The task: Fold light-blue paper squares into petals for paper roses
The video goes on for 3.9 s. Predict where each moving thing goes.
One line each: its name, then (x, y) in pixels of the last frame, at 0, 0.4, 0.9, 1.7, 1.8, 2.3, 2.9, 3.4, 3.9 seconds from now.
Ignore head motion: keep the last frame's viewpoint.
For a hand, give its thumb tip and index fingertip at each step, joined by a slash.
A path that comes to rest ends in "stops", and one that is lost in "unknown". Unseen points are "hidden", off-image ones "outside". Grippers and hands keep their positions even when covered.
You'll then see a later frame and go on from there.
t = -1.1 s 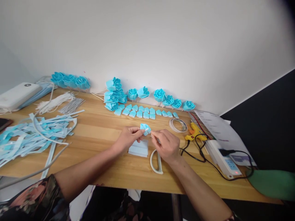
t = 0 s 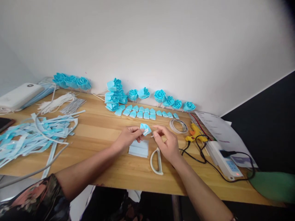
right hand: (155, 133)/(152, 127) (151, 135)/(148, 125) (152, 134)/(149, 124) (157, 136)/(155, 135) (154, 137)/(153, 137) (156, 133)/(155, 134) (157, 131)/(152, 130) (157, 134)/(152, 132) (156, 134)/(151, 132)

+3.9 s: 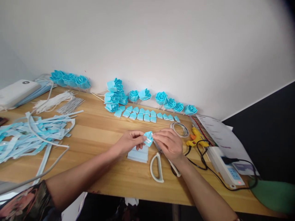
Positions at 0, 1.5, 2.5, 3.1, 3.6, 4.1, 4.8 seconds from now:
folded light-blue paper petal: (148, 138) (144, 136) (146, 136) (147, 138) (147, 138) (148, 140) (144, 131)
right hand: (157, 139)/(151, 137) (152, 139)/(146, 136) (152, 139)/(148, 126) (150, 141)/(146, 127) (152, 139)/(148, 127) (153, 137)/(149, 127) (156, 167)/(161, 150)

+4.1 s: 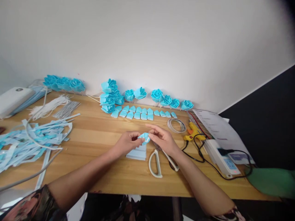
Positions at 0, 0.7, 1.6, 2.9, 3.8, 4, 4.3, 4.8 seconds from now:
folded light-blue paper petal: (145, 138) (141, 130) (141, 132) (140, 131) (144, 136) (144, 130) (141, 129) (141, 129)
white-handled scissors: (160, 157) (156, 154) (182, 159) stops
left hand: (146, 139)/(140, 144) (142, 131)/(137, 139) (142, 133)/(137, 141) (140, 128)/(137, 134) (144, 136)/(140, 139) (142, 132)/(138, 136) (140, 129)/(138, 133) (139, 127)/(136, 134)
right hand: (149, 135)/(145, 126) (155, 164)/(159, 147) (173, 129)/(176, 128) (143, 130)/(140, 122) (144, 129)/(141, 123) (150, 124)/(144, 119) (143, 131)/(141, 121) (149, 125)/(144, 119)

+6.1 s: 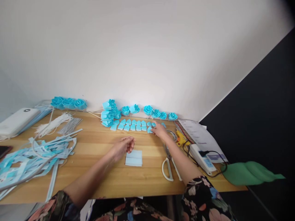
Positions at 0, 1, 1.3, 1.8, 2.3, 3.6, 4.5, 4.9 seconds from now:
left hand: (134, 137)/(135, 141) (134, 137)/(135, 141) (134, 136)/(134, 141) (133, 136)/(134, 141) (134, 137)/(134, 141) (134, 137)/(134, 141) (133, 136)/(133, 141) (139, 144)/(137, 149)
right hand: (151, 129)/(151, 122) (151, 126)/(149, 120) (149, 127)/(145, 120) (149, 128)/(144, 121) (149, 128)/(144, 121) (150, 128)/(145, 120) (135, 169)/(135, 162) (139, 169)/(138, 171)

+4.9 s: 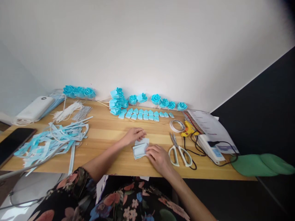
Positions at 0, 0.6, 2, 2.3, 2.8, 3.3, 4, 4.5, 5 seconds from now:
white-handled scissors: (178, 150) (178, 150) (177, 150) (177, 149) (184, 145) (171, 133) (157, 133) (154, 136) (154, 136)
thin roll of white tape: (177, 125) (177, 125) (150, 126) (146, 124) (146, 123) (143, 121) (138, 119) (142, 122) (146, 125)
left hand: (147, 132)/(145, 136) (149, 133)/(146, 138) (145, 127)/(145, 132) (141, 124)/(141, 129) (139, 121)/(143, 124) (139, 121)/(140, 124) (133, 115)/(139, 122) (139, 121)/(145, 130) (144, 129)/(147, 132)
right hand: (147, 154)/(146, 155) (148, 153)/(146, 151) (177, 144)/(174, 140) (181, 154)/(182, 148) (184, 145)/(185, 136) (171, 130)/(163, 123) (161, 130)/(148, 133) (158, 133)/(144, 136) (159, 133)/(145, 135)

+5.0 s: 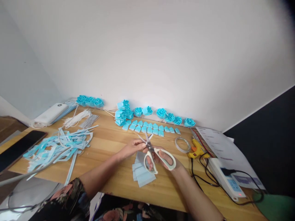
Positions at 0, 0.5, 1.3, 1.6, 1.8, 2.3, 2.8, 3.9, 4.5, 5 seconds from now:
thin roll of white tape: (148, 140) (150, 139) (142, 133) (143, 135) (144, 136) (146, 139) (147, 140) (143, 135) (149, 141) (148, 138)
left hand: (146, 145)/(149, 148) (146, 143)/(150, 144) (137, 131)/(139, 141) (138, 133)/(137, 145) (140, 135)/(136, 148) (145, 143)/(139, 151) (144, 143)/(145, 150) (140, 137)/(144, 143) (146, 145)/(145, 153) (144, 145)/(147, 149)
right hand: (160, 152)/(146, 152) (163, 147)/(150, 153) (164, 152)/(148, 152) (162, 154)/(147, 154) (162, 154)/(148, 154) (162, 154)/(145, 152) (163, 153)/(147, 154) (163, 156)/(149, 157) (162, 156)/(148, 159) (161, 153)/(147, 154)

